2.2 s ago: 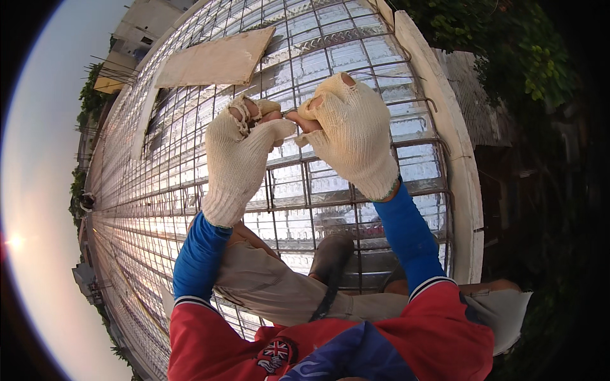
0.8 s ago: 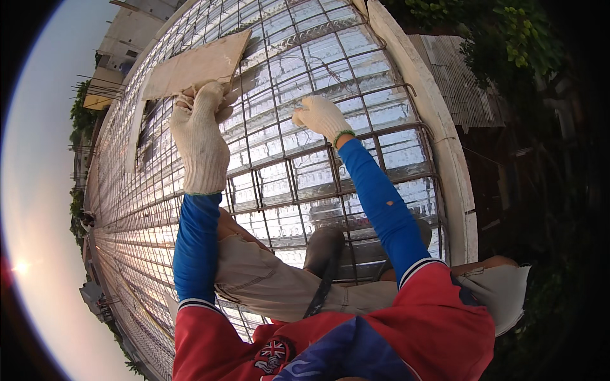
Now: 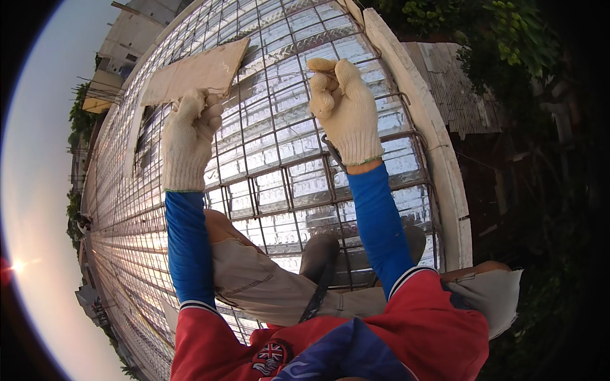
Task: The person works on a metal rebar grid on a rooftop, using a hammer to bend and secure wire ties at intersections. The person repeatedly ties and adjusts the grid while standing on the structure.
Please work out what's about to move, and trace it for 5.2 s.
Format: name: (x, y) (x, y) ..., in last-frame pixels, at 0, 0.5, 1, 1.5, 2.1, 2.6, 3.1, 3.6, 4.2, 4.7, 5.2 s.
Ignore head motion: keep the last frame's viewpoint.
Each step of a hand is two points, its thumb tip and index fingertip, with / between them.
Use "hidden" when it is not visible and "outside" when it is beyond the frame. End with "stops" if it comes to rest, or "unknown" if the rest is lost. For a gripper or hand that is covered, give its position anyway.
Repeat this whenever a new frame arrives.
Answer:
thin tie wire: (309, 72) (301, 41) outside outside (221, 55) (251, 64) (245, 66) (253, 107) (220, 136) (259, 101) (294, 75)
left hand: (194, 94)/(206, 94) (185, 85)/(196, 82) (299, 48)/(289, 34) (251, 42)/(270, 42) (215, 76)/(211, 85) (245, 97)/(236, 84) (238, 83)/(218, 69) (218, 131)/(214, 124) (195, 174)/(188, 152) (147, 85)/(150, 95) (198, 23)/(195, 31)
right hand: (349, 63)/(315, 66) (331, 23)/(310, 32) outside outside (246, 50)/(246, 49) (272, 58)/(264, 57) (274, 56)/(270, 51) (281, 109)/(278, 108) (247, 129)/(247, 133) (177, 72)/(186, 66) (234, 57)/(239, 55)

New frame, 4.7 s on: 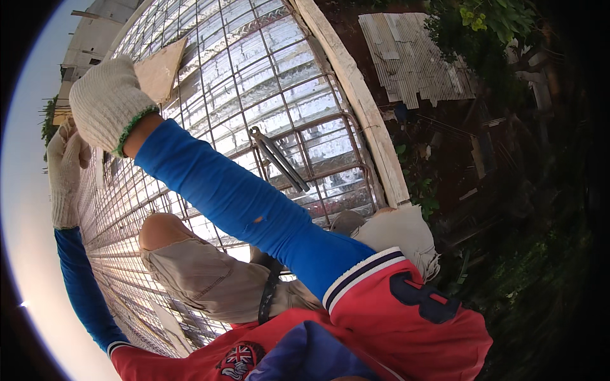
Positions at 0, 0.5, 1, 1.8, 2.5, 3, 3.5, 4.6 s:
black steel pincers: (278, 159) (278, 159) (278, 159) (286, 139) (222, 78) (211, 92) hidden (214, 62)
thin tie wire: (171, 120) (203, 84) (234, 54) (275, 47) (264, 19) (251, 43) (228, 40) (220, 48)
left hand: (80, 132)/(84, 138) (102, 68)/(110, 67) (218, 72)/(218, 59) (286, 161)/(288, 157) (214, 94)/(210, 84) (194, 97)/(192, 87) (211, 58)/(216, 50) (208, 51)/(209, 46)
right hand: (93, 122)/(101, 111) (140, 86)/(147, 80) (244, 51)/(246, 50) (278, 42)/(281, 32) (267, 11)/(266, 5) (252, 43)/(259, 40) (231, 38)/(236, 39) (231, 49)/(230, 50)

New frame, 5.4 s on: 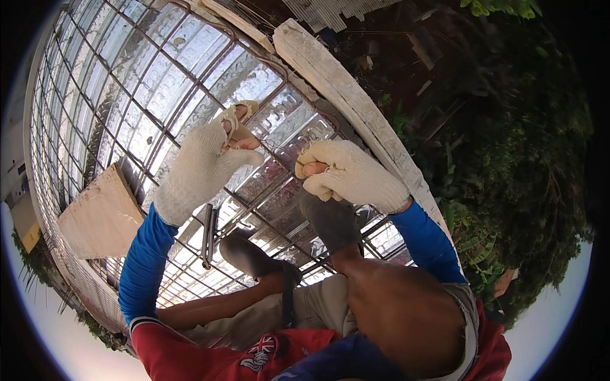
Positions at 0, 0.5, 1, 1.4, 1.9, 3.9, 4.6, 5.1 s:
thin tie wire: (284, 158) (315, 119) (313, 151) (305, 161) (291, 142) hidden (284, 70) (292, 108)
left hand: (253, 154)/(247, 117) (290, 95)/(295, 83) (276, 112)/(294, 116) (259, 123)/(270, 125) (255, 111)/(272, 109) (254, 55)/(257, 64) (255, 72)/(263, 68) (256, 91)/(270, 80)
right hand: (312, 179)/(310, 178) (328, 158)/(318, 153) (341, 175)/(311, 170) (343, 187)/(309, 170) (309, 165)/(301, 169) (279, 62)/(284, 60) (300, 86)/(299, 65) (323, 110)/(288, 111)

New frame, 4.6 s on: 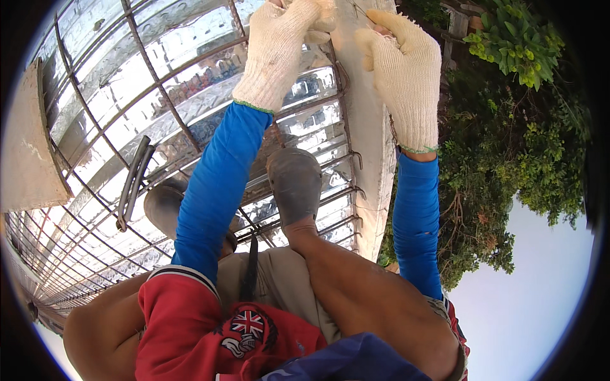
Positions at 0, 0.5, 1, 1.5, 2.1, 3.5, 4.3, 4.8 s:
thin tie wire: (357, 10) (361, 50) (361, 43) (359, 44) (327, 20) (343, 22) hidden hidden
left hand: outside (322, 7)/(341, 8) (335, 8)/(329, 7) (339, 30)/(342, 29) (329, 0)/(320, 2) outside outside outside
right hand: (366, 34)/(369, 15) (398, 73)/(366, 52) (361, 78)/(378, 51) (374, 54)/(366, 51) (327, 42)/(334, 25) (348, 48)/(336, 36) outside outside

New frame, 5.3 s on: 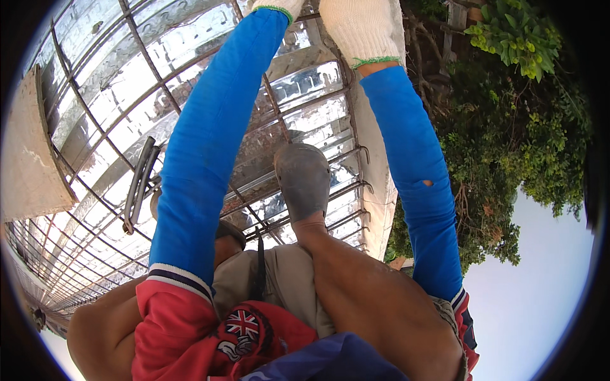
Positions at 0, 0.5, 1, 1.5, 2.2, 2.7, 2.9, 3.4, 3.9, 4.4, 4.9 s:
thin tie wire: hidden (338, 21) (381, 11) outside (380, 8) outside outside outside outside outside outside
left hand: outside outside outside outside outside outside outside outside outside (348, 2)/outside (352, 1)/outside
right hand: outside (333, 44)/(344, 28) (387, 9)/(401, 10) outside (421, 32)/(427, 14) outside outside outside outside outside outside

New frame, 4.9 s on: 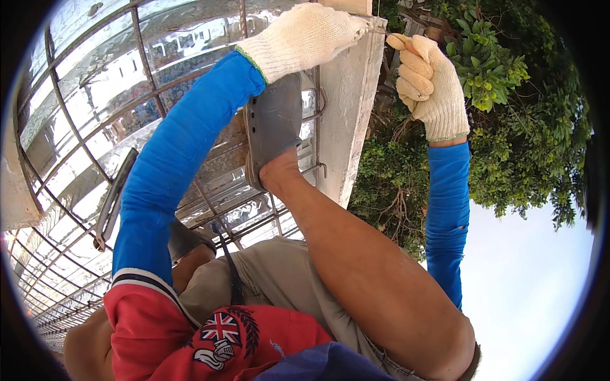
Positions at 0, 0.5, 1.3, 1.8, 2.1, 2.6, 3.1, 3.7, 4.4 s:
thin tie wire: (377, 31) (370, 39) (346, 34) (348, 38) (342, 35) (334, 36) (331, 27) (326, 26) (333, 26)
left hand: (346, 41)/(349, 33) (339, 49)/(347, 37) (301, 7)/(296, 12) (331, 31)/(321, 34) (328, 40)/(315, 33) (334, 34)/(309, 39) (312, 21)/(307, 31) (315, 16)/(322, 22) (324, 27)/(319, 35)
right hand: (418, 37)/(391, 36) (384, 58)/(388, 41) (372, 50)/(371, 38) (366, 51)/(369, 41) (357, 45)/(363, 33) (330, 52)/(339, 38) (343, 40)/(351, 34) (329, 44)/(342, 35) (346, 29)/(352, 35)

